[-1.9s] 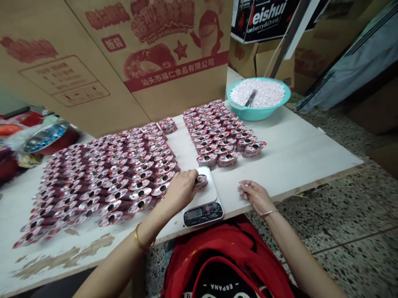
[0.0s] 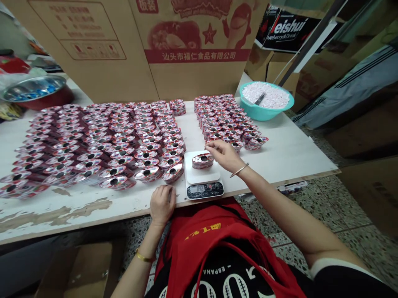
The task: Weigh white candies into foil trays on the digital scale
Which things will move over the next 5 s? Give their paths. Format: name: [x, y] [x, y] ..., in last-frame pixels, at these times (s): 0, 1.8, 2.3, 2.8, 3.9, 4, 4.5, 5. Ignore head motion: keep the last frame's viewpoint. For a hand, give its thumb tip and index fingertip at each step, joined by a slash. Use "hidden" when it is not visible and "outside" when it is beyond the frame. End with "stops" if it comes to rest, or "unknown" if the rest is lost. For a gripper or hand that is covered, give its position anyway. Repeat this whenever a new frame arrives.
oval red printed foil tray: [203, 161] [203, 161] [203, 161] [203, 161] [210, 157] [225, 156] [235, 152] [235, 152]
left hand: [174, 190]/[174, 189] [174, 190]/[172, 189] [173, 190]/[172, 189] [174, 189]/[172, 189] [211, 160]/[214, 151] [223, 158]/[226, 150] [208, 122]/[206, 114] [179, 104]/[180, 106]

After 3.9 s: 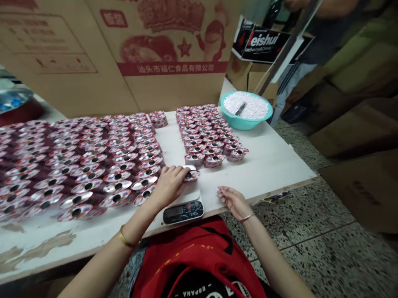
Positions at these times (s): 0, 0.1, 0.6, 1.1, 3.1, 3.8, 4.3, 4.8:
oval red printed foil tray: [190, 175] [205, 173] [217, 166] stops
oval red printed foil tray: [159, 121] [159, 121] [159, 121] [159, 119] [179, 181] stops
small handful of white candies: hidden hidden hidden hidden hidden [249, 108] [194, 145] hidden
left hand: [189, 180]/[192, 169] [202, 176]/[206, 167] [188, 137]/[186, 128] [159, 117]/[160, 118] [147, 223]/[148, 221] unknown

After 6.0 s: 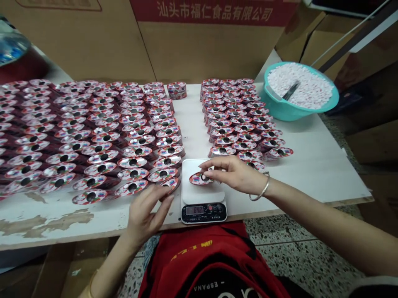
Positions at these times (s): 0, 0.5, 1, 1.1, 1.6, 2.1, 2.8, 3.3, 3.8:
oval red printed foil tray: [201, 179] [201, 179] [201, 179] [201, 179] [201, 179] [207, 176] [194, 128] [189, 90] [191, 94]
oval red printed foil tray: [177, 90] [177, 90] [177, 90] [177, 90] [177, 90] [177, 90] [177, 90] [175, 86] [172, 81]
small handful of white candies: hidden [242, 171] [235, 177] [236, 181] [242, 199] [242, 204] [240, 203] hidden hidden
left hand: [171, 196]/[172, 189] [196, 162]/[199, 166] [204, 166]/[203, 170] [202, 161]/[202, 164] [204, 178]/[204, 177] [213, 187]/[225, 178] [197, 130]/[198, 120] [189, 91]/[189, 83] [176, 79]/[174, 74]
right hand: [206, 172]/[201, 171] [239, 160]/[235, 162] [234, 171]/[232, 174] [235, 175]/[232, 175] [238, 188]/[236, 192] [238, 192]/[235, 196] [235, 188]/[229, 193] unknown

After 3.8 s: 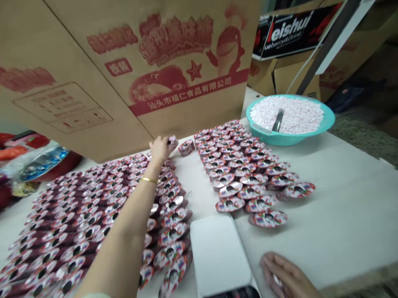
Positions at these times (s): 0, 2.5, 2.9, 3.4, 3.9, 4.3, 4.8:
oval red printed foil tray: [170, 144] [221, 255] [221, 255] [221, 255] [221, 255] [221, 255] [224, 254]
small handful of white candies: hidden [298, 116] [226, 240] [230, 247] [234, 254] [271, 266] [258, 265]
left hand: [172, 144]/[170, 140] [162, 290]/[162, 269] outside outside outside outside [221, 271]/[217, 262]

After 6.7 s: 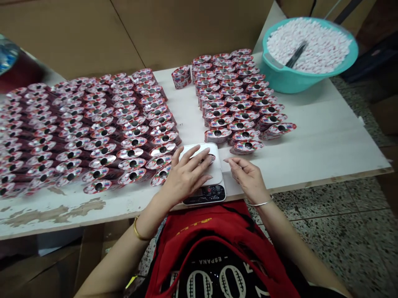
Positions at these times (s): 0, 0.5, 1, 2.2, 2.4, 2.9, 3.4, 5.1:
oval red printed foil tray: [203, 161] [182, 79] stops
oval red printed foil tray: [160, 176] [160, 176] [160, 176] [160, 176] [162, 176] [176, 169] [195, 164] [195, 164]
left hand: [207, 176]/[212, 160] [173, 173]/[171, 160] [187, 172]/[184, 155] [179, 90]/[180, 80] [164, 179]/[160, 168] [174, 180]/[176, 178] [185, 179]/[182, 162] [170, 191]/[172, 186]
right hand: [230, 160]/[225, 161] [235, 165]/[232, 162] [236, 162]/[234, 165] [231, 160]/[232, 167] [231, 162]/[231, 168] [234, 163]/[234, 164] [225, 172]/[223, 168] unknown

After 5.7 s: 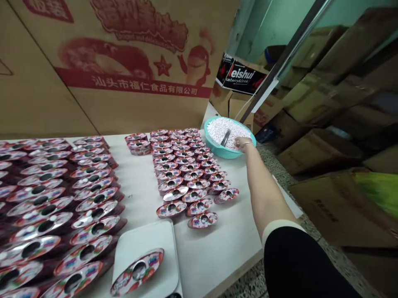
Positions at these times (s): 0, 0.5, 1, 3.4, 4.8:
right hand: [233, 128]/[233, 128] [213, 151]/[213, 151] [143, 278]/[133, 287] [211, 149]/[213, 152] [193, 276]/[192, 256]

